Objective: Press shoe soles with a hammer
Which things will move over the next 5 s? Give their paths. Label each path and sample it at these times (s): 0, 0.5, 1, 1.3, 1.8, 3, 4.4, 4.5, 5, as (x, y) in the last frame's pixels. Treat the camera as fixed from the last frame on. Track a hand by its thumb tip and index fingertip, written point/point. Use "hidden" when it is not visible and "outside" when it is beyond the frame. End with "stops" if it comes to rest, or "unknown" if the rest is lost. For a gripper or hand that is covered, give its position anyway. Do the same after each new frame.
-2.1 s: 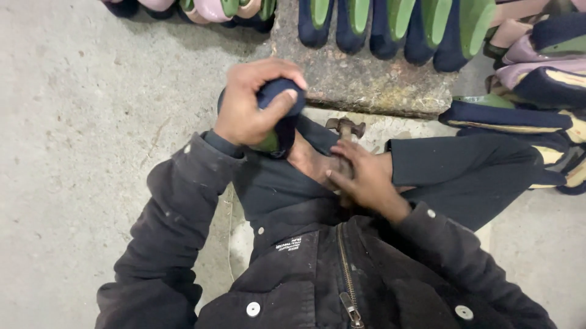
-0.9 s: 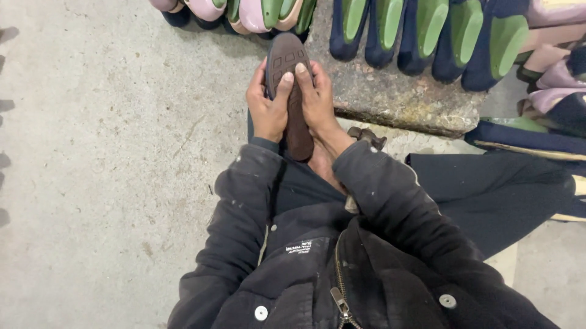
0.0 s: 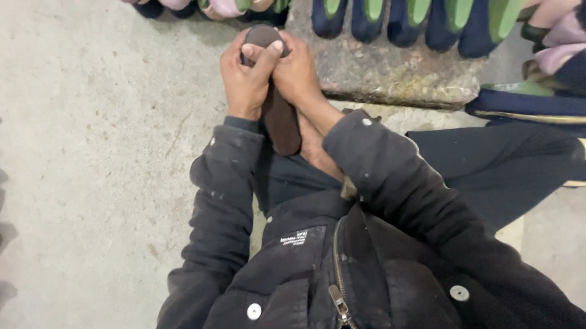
navy loafer with brown sole on green last: (275, 91) (268, 87) (267, 87) (270, 81) (267, 86) (278, 97) (271, 96) (270, 101) (313, 102)
left hand: (275, 42)/(272, 35) (288, 84)/(262, 65) (288, 99)/(250, 70) (296, 115)/(249, 98) (285, 133)/(260, 110) (234, 68)/(240, 41) (247, 61)/(249, 53) (230, 66)/(239, 58) (295, 103)/(285, 75)
right hand: (248, 46)/(262, 52) (266, 89)/(270, 74) (265, 104)/(267, 80) (265, 117)/(278, 80) (289, 134)/(287, 86) (216, 38)/(241, 55) (295, 110)/(295, 80) (306, 128)/(302, 100) (327, 145)/(331, 113)

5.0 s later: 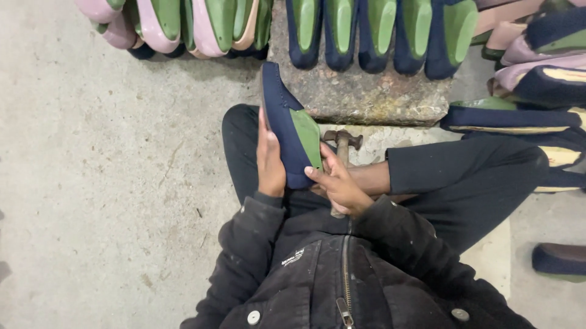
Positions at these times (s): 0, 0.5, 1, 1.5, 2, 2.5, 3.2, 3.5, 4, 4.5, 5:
navy loafer with brown sole on green last: (291, 128) (380, 70) (445, 13) (455, 3) (448, 56) stops
navy loafer with brown sole on green last: (560, 260) (560, 260) (560, 260) (560, 260) (560, 260) (572, 251) (411, 95) (283, 157) (298, 210) (303, 211) (297, 206)
hammer with wooden handle: (342, 155) (342, 155) (342, 155) (342, 155) (342, 155) (342, 155) (342, 155) (342, 155) (360, 165) (378, 230) (355, 218)
left hand: (269, 131)/(262, 106) (367, 74)/(360, 46) (448, 29)/outside (506, 45)/(513, 6) outside (568, 253)/(545, 239) (412, 55)/(426, 61) (256, 119)/(270, 84) (271, 154)/(284, 156) (287, 157)/(287, 163) (284, 153)/(284, 157)
right hand: (306, 167)/(309, 137) (380, 122)/(392, 94) (455, 51)/(458, 43) (482, 76)/(492, 70) outside (545, 239)/(576, 273) (425, 143)/(431, 109) (322, 161)/(315, 178) (347, 160)/(358, 123) (346, 228)/(327, 214) (321, 216)/(313, 204)

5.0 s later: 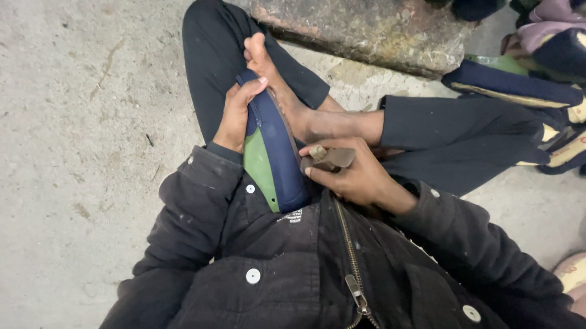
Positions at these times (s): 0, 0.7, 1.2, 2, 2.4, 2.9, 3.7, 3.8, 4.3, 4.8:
navy loafer with brown sole on green last: (272, 148) (268, 140) (257, 126) (302, 143) (279, 143) (271, 139) (272, 136) (275, 140) (249, 113) (202, 42)
hammer with wooden handle: (343, 174) (310, 108) (285, 61) (404, 174) (361, 173) (329, 118) (300, 78) (312, 105) (308, 116) (252, 106)
left hand: (269, 80)/(266, 85) (241, 59)/(265, 73) (259, 57)/(269, 55) (308, 158)/(291, 112) (298, 160)/(296, 151) (296, 155)/(304, 156) (268, 170)/(303, 146) (289, 191)/(295, 132) (201, 36)/(248, 35) (214, 14)/outside
right hand: (307, 167)/(298, 151) (274, 91)/(267, 76) (237, 33)/(231, 36) (349, 165)/(339, 136) (332, 177)/(319, 160) (295, 119)/(289, 113) (269, 78)/(268, 70) (284, 90)/(282, 86) (281, 79)/(260, 62) (257, 5)/outside

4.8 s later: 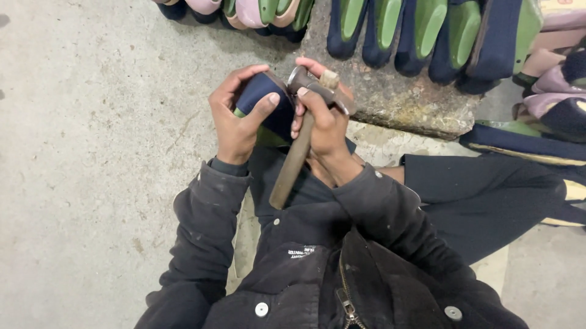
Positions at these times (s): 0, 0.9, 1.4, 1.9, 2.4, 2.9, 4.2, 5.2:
navy loafer with brown sole on green last: (266, 108) (323, 155) (288, 125) (319, 125) (298, 92) (296, 107) (282, 88) (288, 103)
hammer with wooden handle: (305, 133) (371, 132) (370, 146) stops
left hand: (275, 92)/(267, 70) (343, 159)/(326, 140) (306, 111)/(306, 92) (253, 141)/(271, 133) (286, 61)/(294, 62) (272, 38)/(278, 63) (269, 72)/(268, 80) (259, 65)/(275, 75)
right hand: (302, 86)/(298, 60) (347, 154)/(357, 132) (361, 144)/(369, 127) (378, 117)/(311, 107) (301, 78)/(296, 63) (280, 38)/(300, 68) (298, 86)/(290, 95) (233, 58)/(233, 21)

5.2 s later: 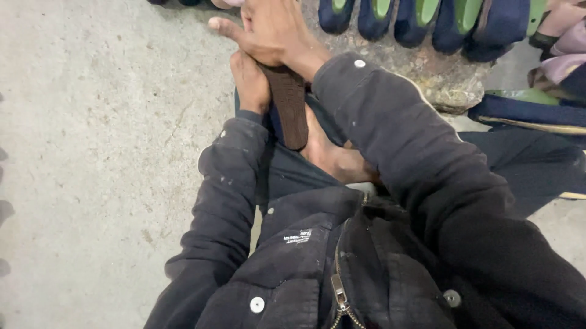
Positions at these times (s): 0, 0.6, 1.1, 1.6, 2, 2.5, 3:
navy loafer with brown sole on green last: (282, 82) (279, 86) (276, 80) (270, 67) (270, 64) (276, 55) (278, 80)
left hand: (247, 42)/(266, 52) (242, 40)/(248, 63) (239, 33)/(263, 52) (245, 31)/(245, 62) (262, 11)/(264, 30) (270, 3)/(275, 17) (255, 13)/(260, 38)
right hand: (217, 37)/outside (236, 49)/(242, 2) (252, 62)/(255, 21) (244, 105)/(261, 50) (245, 106)/(261, 52) (255, 105)/(268, 58) (298, 104)/(319, 67)

